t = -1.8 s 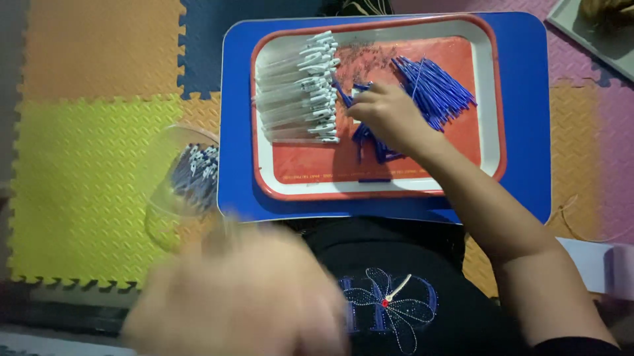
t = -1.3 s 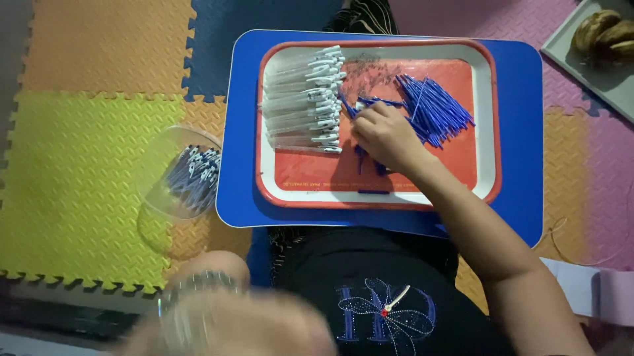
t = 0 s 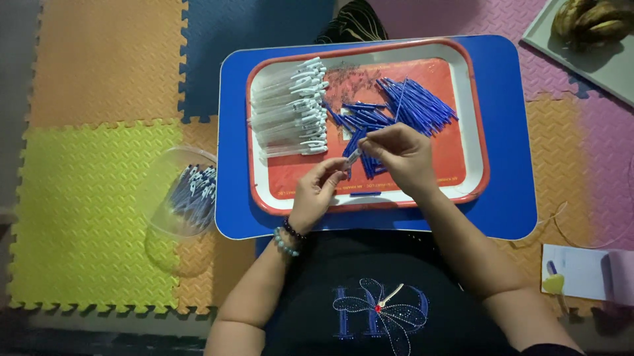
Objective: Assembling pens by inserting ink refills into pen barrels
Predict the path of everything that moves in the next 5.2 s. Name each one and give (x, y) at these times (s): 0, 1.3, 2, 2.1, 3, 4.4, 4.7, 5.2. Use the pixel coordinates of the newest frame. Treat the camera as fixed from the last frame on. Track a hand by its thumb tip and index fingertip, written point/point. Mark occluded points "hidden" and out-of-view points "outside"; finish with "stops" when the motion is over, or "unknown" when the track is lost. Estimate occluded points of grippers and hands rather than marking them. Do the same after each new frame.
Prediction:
clear pen barrel with white clip: (342, 167) (351, 144) (355, 149) (354, 149) (346, 149) (349, 146) (349, 145) (357, 141)
left hand: (342, 173)/(346, 159) (358, 149)/(357, 129) (360, 154)/(361, 137) (359, 154)/(361, 138) (348, 147)/(347, 127) (356, 151)/(359, 134) (354, 150)/(356, 134) (354, 151)/(358, 141)
right hand: (363, 143)/(367, 132) (393, 98)/(390, 94) (377, 110)/(373, 122) (372, 114)/(367, 123) (425, 124)/(427, 117) (376, 115)/(380, 104) (372, 119)/(373, 113) (383, 108)/(383, 110)

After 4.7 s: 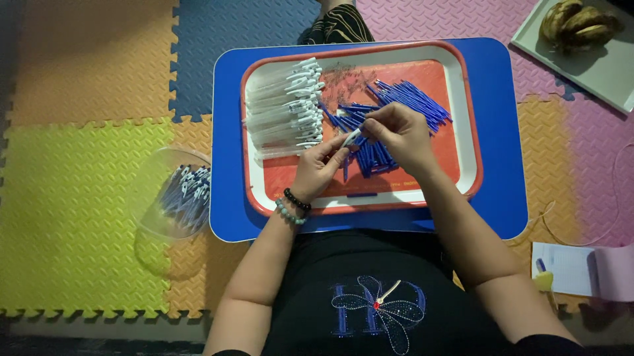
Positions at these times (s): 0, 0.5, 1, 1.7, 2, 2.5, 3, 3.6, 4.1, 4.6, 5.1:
clear pen barrel with white clip: (346, 145) (354, 141) (354, 141) (178, 144) (200, 210) stops
clear pen barrel with white clip: hidden hidden hidden hidden hidden (293, 153) (334, 119) (335, 134) (344, 133) stops
left hand: (350, 150)/(352, 134) (350, 151)/(354, 141) (351, 152)/(353, 142) (187, 153)/(181, 146) (163, 198)/(143, 194) (291, 163)/(296, 150) (342, 125)/(339, 110) (345, 132)/(345, 129) (344, 133)/(348, 121) stops
right hand: (368, 119)/(369, 113) (379, 108)/(378, 110) (374, 114)/(372, 113) (352, 89)/(356, 93) (343, 94)/(350, 92) (364, 104)/(365, 94) (362, 114)/(364, 104) (347, 132)/(349, 124) (360, 110)/(367, 101) (359, 119)/(363, 111) (417, 110)/(421, 105)

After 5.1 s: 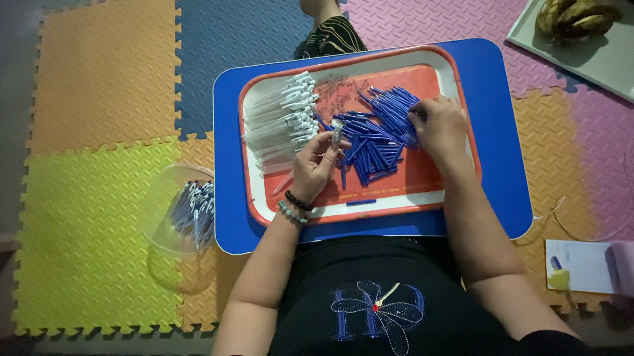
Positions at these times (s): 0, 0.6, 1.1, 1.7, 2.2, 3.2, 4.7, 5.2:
clear pen barrel with white clip: (336, 145) (340, 149) (347, 157) (336, 151) (341, 153) (350, 167) stops
blue ink refill: (412, 121) (378, 117) (371, 129) hidden hidden hidden hidden hidden
left hand: (336, 143)/(341, 133) (341, 150)/(344, 134) (348, 157)/(353, 141) (336, 150)/(334, 126) (339, 153)/(339, 128) (352, 166)/(356, 140) (351, 162)/(357, 146) (353, 162)/(358, 145)
right hand: (410, 114)/(413, 109) (388, 111)/(387, 110) (383, 116)/(381, 119) (363, 141)/(360, 136) (368, 128)/(367, 124) (373, 127)/(372, 119) (367, 136)/(367, 137) (366, 137)/(369, 142)

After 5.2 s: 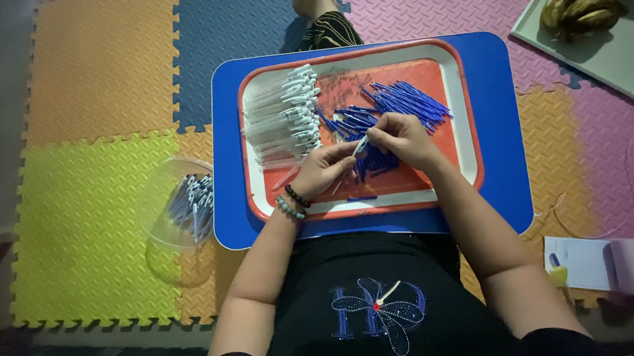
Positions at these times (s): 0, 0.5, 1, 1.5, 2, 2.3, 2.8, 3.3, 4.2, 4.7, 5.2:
clear pen barrel with white clip: (352, 159) (356, 150) (358, 149) (359, 154) (360, 152) (326, 143) (173, 205) hidden hidden hidden hidden
clear pen barrel with white clip: hidden hidden hidden hidden hidden hidden (289, 173) (299, 161) (350, 157) (348, 171) (346, 170)
left hand: (354, 157)/(360, 140) (353, 158)/(360, 138) (354, 161)/(362, 145) (355, 166)/(364, 151) (355, 166)/(364, 150) (317, 164)/(323, 146) (176, 213)/(170, 207) (300, 173)/(300, 159) (349, 169)/(350, 150) (348, 179)/(351, 161) (348, 180)/(347, 164)
right hand: (368, 132)/(371, 137) (373, 116)/(374, 122) (375, 118)/(377, 125) (375, 120)/(377, 133) (375, 119)/(380, 137) (367, 125)/(364, 133) (300, 199)/(307, 200) (344, 170)/(335, 162) (360, 133)/(360, 124) (407, 131)/(402, 121) (431, 123)/(433, 118)

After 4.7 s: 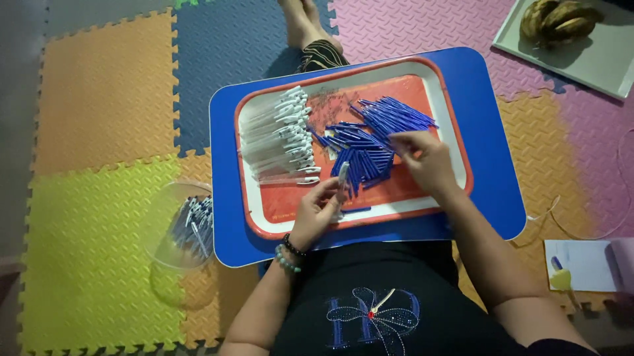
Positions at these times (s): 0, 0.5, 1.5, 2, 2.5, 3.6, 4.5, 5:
blue ink refill: hidden (418, 141) (409, 148) (361, 160) (376, 155) (379, 159) hidden hidden
right hand: (395, 147)/(389, 138) (418, 138)/(420, 134) (409, 144)/(409, 143) (361, 161)/(355, 159) (391, 151)/(389, 148) (406, 151)/(403, 151) (378, 166)/(369, 159) (381, 173)/(381, 165)

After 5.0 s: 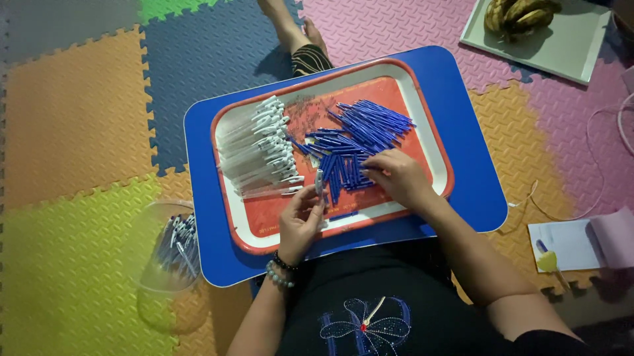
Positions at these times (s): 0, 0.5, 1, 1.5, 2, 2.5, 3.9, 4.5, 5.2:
clear pen barrel with white clip: (320, 193) (327, 198) (323, 191) (326, 192) (326, 194) (329, 193) (325, 191) (324, 189) (178, 218)
left hand: (324, 201)/(319, 183) (333, 206)/(330, 189) (325, 203)/(323, 186) (326, 203)/(325, 186) (326, 203)/(325, 186) (328, 204)/(330, 189) (326, 201)/(324, 189) (326, 201)/(324, 192) (189, 226)/(182, 214)
right hand: (363, 172)/(362, 165) (334, 180)/(331, 172) (347, 168)/(342, 159) (349, 167)/(346, 159) (351, 163)/(343, 152) (347, 169)/(345, 168) (339, 167)/(337, 168) (338, 167)/(334, 167) (311, 153)/(316, 151)

